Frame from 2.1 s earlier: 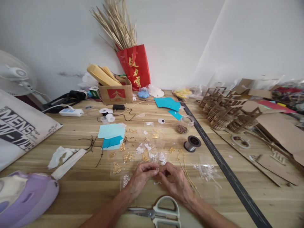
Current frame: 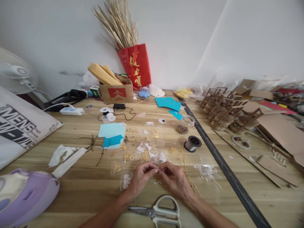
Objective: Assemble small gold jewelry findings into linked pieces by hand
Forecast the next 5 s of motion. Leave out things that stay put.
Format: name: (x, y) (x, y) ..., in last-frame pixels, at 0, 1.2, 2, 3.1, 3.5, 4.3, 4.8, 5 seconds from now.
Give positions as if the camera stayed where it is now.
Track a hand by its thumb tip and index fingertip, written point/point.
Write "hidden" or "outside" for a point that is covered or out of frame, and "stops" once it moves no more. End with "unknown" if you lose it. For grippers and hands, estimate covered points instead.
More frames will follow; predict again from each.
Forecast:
left hand: (159, 170)/(159, 172) (158, 169)/(158, 173) (159, 169)/(159, 173) (159, 169)/(157, 173) (160, 172)/(158, 169) (161, 174)/(159, 176) (159, 176)/(159, 180) (160, 181)/(161, 184)

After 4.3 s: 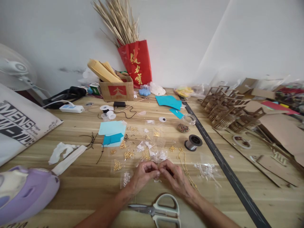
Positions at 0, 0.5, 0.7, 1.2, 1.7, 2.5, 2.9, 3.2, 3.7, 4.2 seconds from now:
small gold charm finding: (158, 181) (158, 181) (159, 181) (159, 177) (158, 172) (158, 174) stops
left hand: (161, 173)/(159, 175) (159, 175)/(160, 178) (160, 180)/(161, 182) (159, 175)/(161, 179) (159, 169)/(157, 172) (159, 169)/(158, 172) (160, 170)/(159, 173) (159, 169)/(158, 172) stops

